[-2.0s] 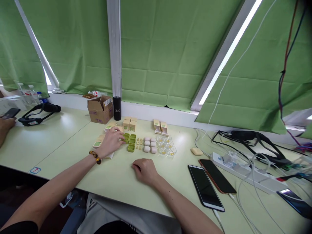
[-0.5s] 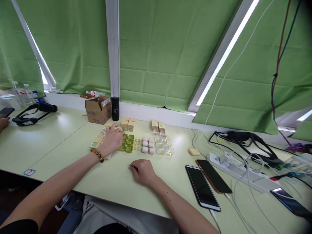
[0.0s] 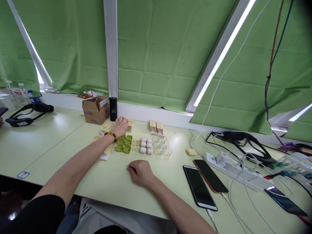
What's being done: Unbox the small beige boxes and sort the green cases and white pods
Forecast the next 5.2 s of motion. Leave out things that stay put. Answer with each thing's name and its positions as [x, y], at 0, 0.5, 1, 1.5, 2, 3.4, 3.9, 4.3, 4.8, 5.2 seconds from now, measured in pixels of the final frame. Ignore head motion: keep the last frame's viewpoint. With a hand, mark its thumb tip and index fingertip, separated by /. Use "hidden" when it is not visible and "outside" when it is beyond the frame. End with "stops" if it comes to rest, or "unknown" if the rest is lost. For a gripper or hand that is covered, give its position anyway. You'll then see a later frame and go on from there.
small beige box with green label: [129, 127] [130, 128] [135, 124] [138, 145] [136, 149] [134, 146] [137, 151] [138, 153] [139, 151] [139, 147]
left hand: [126, 129]/[129, 124] [127, 130]/[131, 126] [132, 125]/[134, 121] [135, 138]/[131, 137] [132, 141]/[131, 141] [136, 149]/[133, 142] [135, 155]/[139, 147] [134, 155]/[142, 148] [133, 155]/[141, 148] [136, 154]/[137, 146]
right hand: [131, 169]/[129, 171] [131, 169]/[129, 171] [131, 168]/[129, 171] [137, 155]/[137, 156] [143, 152]/[140, 149] [145, 156]/[148, 149] [140, 158]/[143, 149] [141, 159]/[142, 147] [145, 157]/[146, 147] [151, 150]/[154, 144]

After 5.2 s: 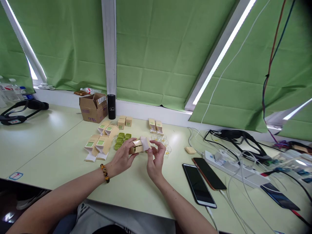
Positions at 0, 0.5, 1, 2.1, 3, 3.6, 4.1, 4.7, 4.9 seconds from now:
small beige box with green label: [139, 146] [137, 148] [138, 148] [138, 147] [127, 138] [130, 142] [137, 146] [143, 141] [143, 142]
green case: hidden [136, 149] [137, 149] hidden [136, 157] stops
left hand: [135, 153]/[137, 145] [136, 154]/[138, 141] [134, 153]/[140, 141] [133, 151]/[145, 146] [128, 139]/[123, 128] [124, 137]/[130, 134] [130, 141]/[133, 133] [136, 151]/[135, 137] [135, 151]/[134, 137]
right hand: [151, 149]/[154, 143] [146, 157]/[141, 151] [146, 154]/[139, 147] [141, 149]/[143, 152] [140, 154]/[140, 156] [140, 154]/[139, 152] [140, 152]/[138, 147] [145, 147]/[144, 144] [143, 148]/[143, 144]

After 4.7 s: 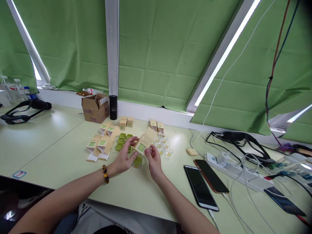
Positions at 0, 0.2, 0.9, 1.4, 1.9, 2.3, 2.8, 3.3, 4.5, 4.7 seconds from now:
left hand: [137, 152]/[136, 138] [137, 152]/[136, 138] [137, 152]/[137, 140] [136, 151]/[137, 140] [136, 152]/[136, 139] [137, 156]/[139, 143] [139, 155]/[137, 143] [142, 157]/[138, 145] [137, 148]/[137, 149] [136, 148]/[137, 144]

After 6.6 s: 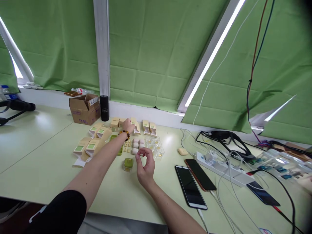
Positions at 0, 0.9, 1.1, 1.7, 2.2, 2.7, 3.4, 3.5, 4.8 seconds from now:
green case: [128, 162] [128, 162] [128, 162] [128, 162] [128, 163] [128, 153] [133, 149] [134, 149] [128, 152]
clear plastic cover with yellow sticker: [128, 168] [128, 168] [128, 168] [128, 168] [128, 167] [128, 158] [133, 154] [134, 154] [126, 158]
left hand: [138, 121]/[135, 119] [142, 124]/[140, 121] [141, 125]/[140, 123] [126, 147]/[127, 152] [125, 170]/[132, 158] [127, 155]/[126, 146] [126, 157]/[129, 152] [127, 158]/[130, 152] [122, 148]/[131, 156]
right hand: [138, 155]/[139, 150] [137, 156]/[137, 152] [137, 156]/[136, 152] [141, 150]/[138, 152] [139, 151]/[137, 152] [136, 154]/[133, 152] [134, 154]/[138, 148] [134, 155]/[139, 148] [133, 157]/[133, 151]

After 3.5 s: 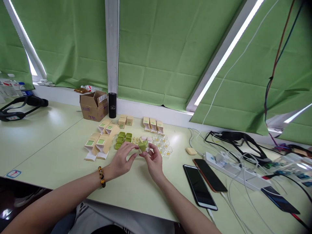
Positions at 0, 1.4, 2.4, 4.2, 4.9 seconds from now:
green case: [143, 146] [137, 149] [139, 154] [144, 153] [128, 140]
white pod: hidden [134, 152] hidden [141, 156] [125, 141]
clear plastic cover with yellow sticker: [143, 151] [136, 154] [136, 157] [139, 159] [135, 161]
left hand: [136, 154]/[139, 148] [132, 145]/[140, 153] [140, 162]/[142, 148] [141, 163]/[140, 145] [128, 140]/[127, 134]
right hand: [143, 151]/[147, 145] [142, 154]/[142, 147] [142, 154]/[141, 153] [148, 149]/[148, 151] [135, 165]/[136, 167]

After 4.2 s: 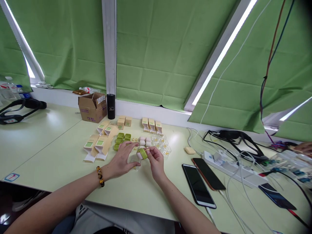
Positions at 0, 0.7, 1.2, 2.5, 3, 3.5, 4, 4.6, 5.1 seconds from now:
green case: [143, 153] [127, 141] [125, 141] [126, 141] [126, 141] [129, 143] [136, 146] [137, 150] [137, 149]
white pod: [140, 156] [124, 142] [124, 142] [125, 143] [125, 142] [129, 146] [140, 147] [137, 146] [133, 148]
clear plastic cover with yellow sticker: [138, 159] [134, 162] [147, 151] [167, 154] [166, 157] stops
left hand: [140, 164]/[139, 146] [127, 141]/[126, 135] [127, 142]/[126, 137] [128, 143]/[126, 136] [128, 143]/[126, 136] [132, 147]/[127, 144] [134, 152]/[133, 144] [133, 150]/[134, 143] [134, 151]/[137, 143]
right hand: [147, 150]/[146, 151] [134, 165]/[135, 168] [154, 148]/[151, 154] [170, 154]/[172, 157] [169, 159]/[172, 160] [138, 150]/[135, 143] [138, 150]/[139, 142] [137, 153]/[141, 142] [137, 153]/[139, 143]

